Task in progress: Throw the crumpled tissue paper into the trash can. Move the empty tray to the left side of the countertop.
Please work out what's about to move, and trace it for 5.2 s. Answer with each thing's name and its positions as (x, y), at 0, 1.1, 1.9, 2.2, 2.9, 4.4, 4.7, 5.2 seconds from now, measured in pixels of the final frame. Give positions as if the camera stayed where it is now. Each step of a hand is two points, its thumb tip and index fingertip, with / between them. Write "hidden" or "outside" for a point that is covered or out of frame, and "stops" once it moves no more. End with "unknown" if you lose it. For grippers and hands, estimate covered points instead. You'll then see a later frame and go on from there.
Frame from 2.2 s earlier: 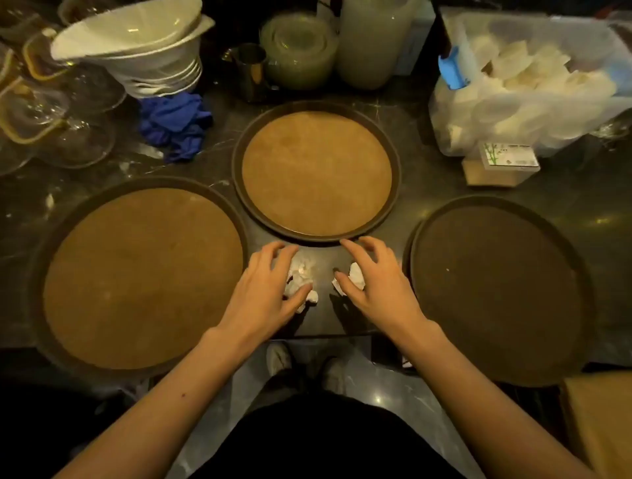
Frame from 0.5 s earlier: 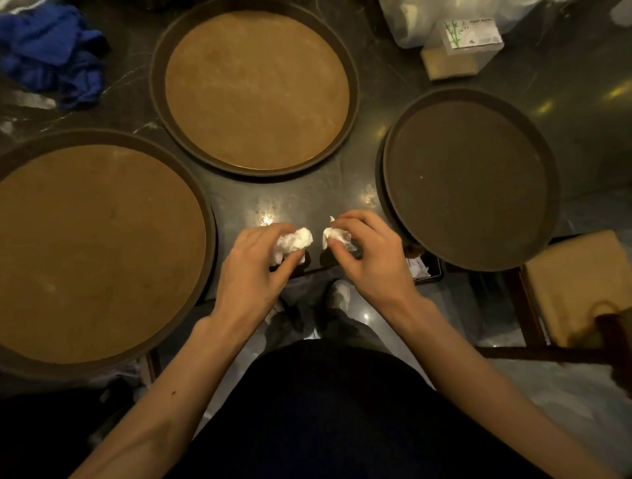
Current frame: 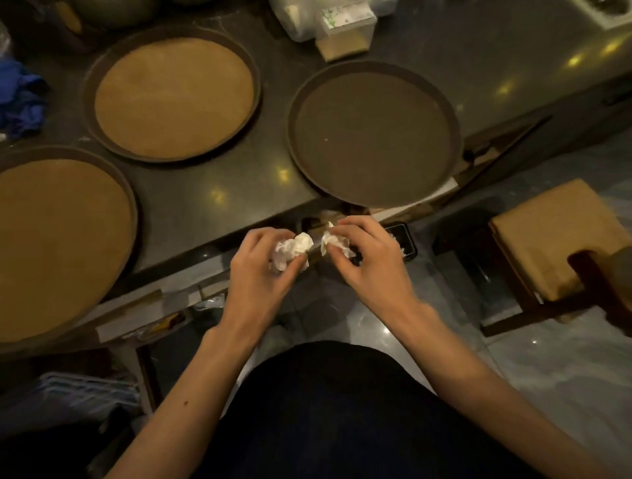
crumpled white tissue: (291, 250) (439, 322) (457, 250) (411, 252) (377, 248) hidden hidden hidden
crumpled white tissue: (336, 242) (478, 334) (487, 253) (435, 257) (398, 248) hidden hidden hidden
left hand: (303, 258)/(294, 239) (449, 332)/(444, 303) (464, 252)/(452, 243) (416, 256)/(407, 249) (382, 252)/(373, 244) (445, 267)/(432, 258) (463, 286)/(442, 274) (431, 362)/(391, 329)
right hand: (331, 245)/(333, 232) (476, 333)/(477, 319) (486, 253)/(484, 247) (433, 258)/(432, 253) (397, 249)/(395, 244) (460, 267)/(451, 255) (481, 270)/(469, 250) (455, 328)/(440, 289)

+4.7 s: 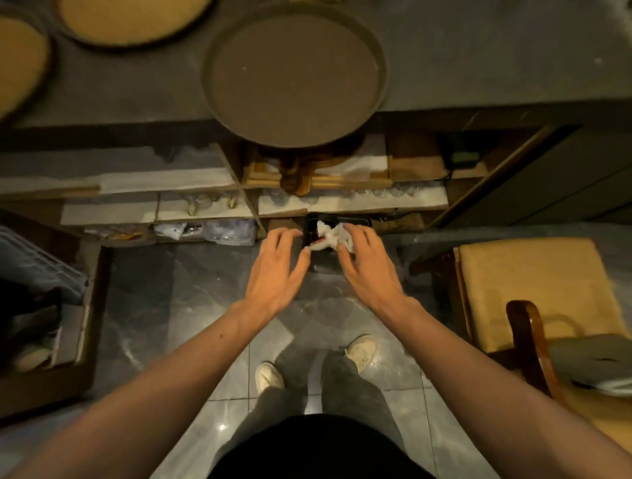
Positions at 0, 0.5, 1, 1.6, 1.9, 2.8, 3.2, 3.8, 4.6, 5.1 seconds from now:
dark brown round tray: (295, 75) (295, 75) (295, 75) (295, 75) (295, 75) (295, 75) (294, 85) (295, 72) (68, 87) outside
left hand: (302, 248)/(296, 233) (101, 233)/(99, 198) (79, 108)/(67, 67) (233, 33)/(219, 7) (247, 40)/(233, 20) (240, 56)/(207, 40) (249, 66)/(210, 52) (239, 58)/(190, 39) outside outside
right hand: (336, 243)/(340, 223) (158, 220)/(168, 179) (146, 85)/(163, 22) (324, 33)/outside (345, 40)/(372, 6) (354, 78)/(397, 61) (352, 82)/(395, 71) (358, 60)/(403, 41) (130, 49)/(178, 10) outside/(27, 9)

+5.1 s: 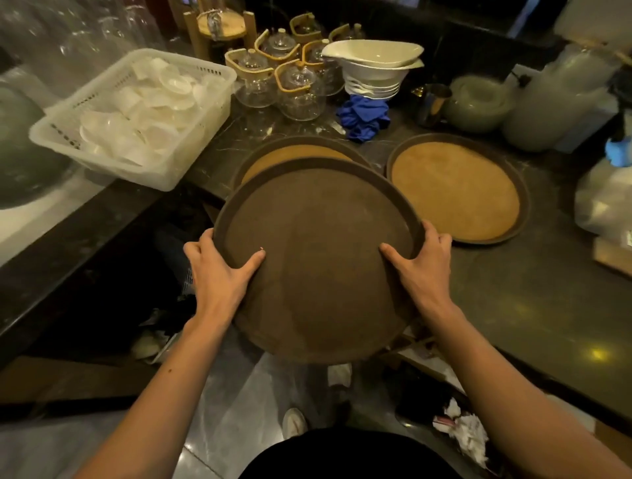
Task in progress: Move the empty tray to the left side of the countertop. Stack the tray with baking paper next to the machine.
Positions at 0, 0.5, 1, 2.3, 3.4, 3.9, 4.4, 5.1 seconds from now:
dark brown round tray: (319, 260) (321, 217) (309, 201) (308, 202) (298, 195) stops
left hand: (263, 249)/(211, 227) (276, 203)/(233, 192) (267, 185)/(230, 175) (266, 191)/(232, 175) (401, 179)/(396, 157) (445, 179)/(437, 160) (429, 167)/(419, 153) (427, 171)/(413, 149)
right hand: (382, 243)/(423, 219) (370, 197)/(399, 178) (355, 185)/(386, 171) (359, 187)/(385, 177) (455, 193)/(473, 180) (514, 199)/(530, 187) (512, 195)/(528, 188) (510, 196)/(533, 189)

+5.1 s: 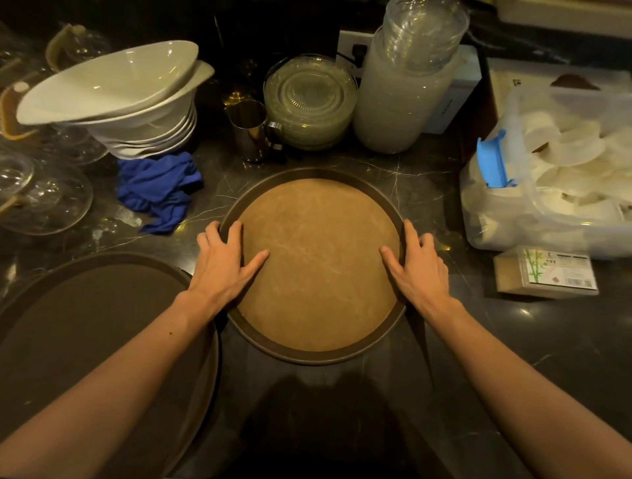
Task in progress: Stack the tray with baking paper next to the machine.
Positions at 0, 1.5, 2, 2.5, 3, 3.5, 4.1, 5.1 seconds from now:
round tray with tan liner: (315, 265) (157, 410) (42, 455) (98, 407) (105, 403) (98, 410) (98, 397) (101, 384)
left hand: (267, 254)/(240, 220) (59, 405)/outside outside outside outside outside outside outside
right hand: (383, 248)/(408, 220) (265, 347)/(306, 287) (145, 378)/(188, 315) (182, 340)/(208, 300) (209, 329)/(210, 297) (204, 327)/(206, 295) (203, 312)/(204, 288) (191, 299)/(219, 300)

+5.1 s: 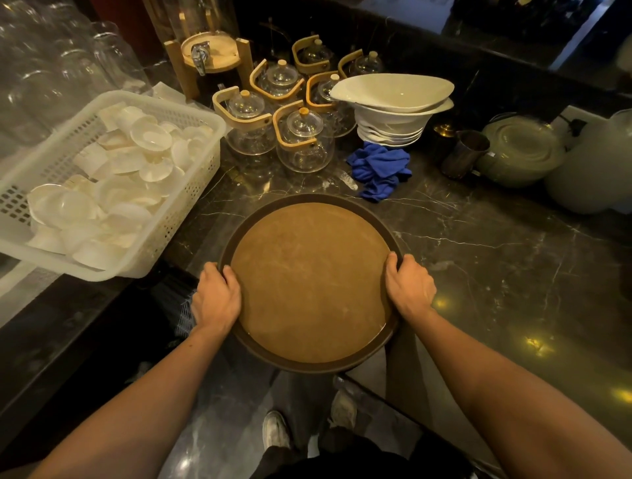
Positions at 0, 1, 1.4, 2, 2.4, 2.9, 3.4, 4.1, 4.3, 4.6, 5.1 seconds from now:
round tray with tan liner: (310, 282) (279, 349) (238, 478) outside hidden hidden hidden hidden hidden hidden hidden
left hand: (226, 266)/(216, 270) (150, 321)/(146, 331) outside unknown
right hand: (395, 251)/(401, 265) (395, 303)/(393, 324) (351, 353)/(359, 370) outside unknown

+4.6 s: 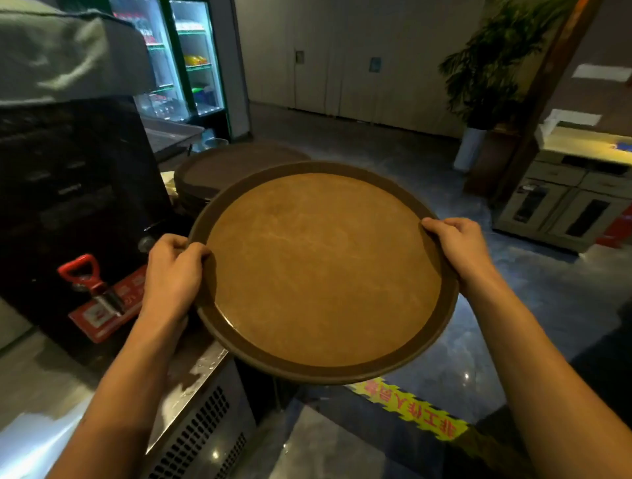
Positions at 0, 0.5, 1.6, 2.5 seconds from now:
round tray with tan liner: (323, 270) (293, 198) (263, 175) (259, 174)
left hand: (203, 242)/(201, 241) (209, 185)/(203, 186) (209, 176)/(203, 186) (217, 180)/(209, 178)
right hand: (420, 216)/(424, 242) (347, 151)/(352, 169) (285, 143)/(293, 148) (296, 147)/(293, 148)

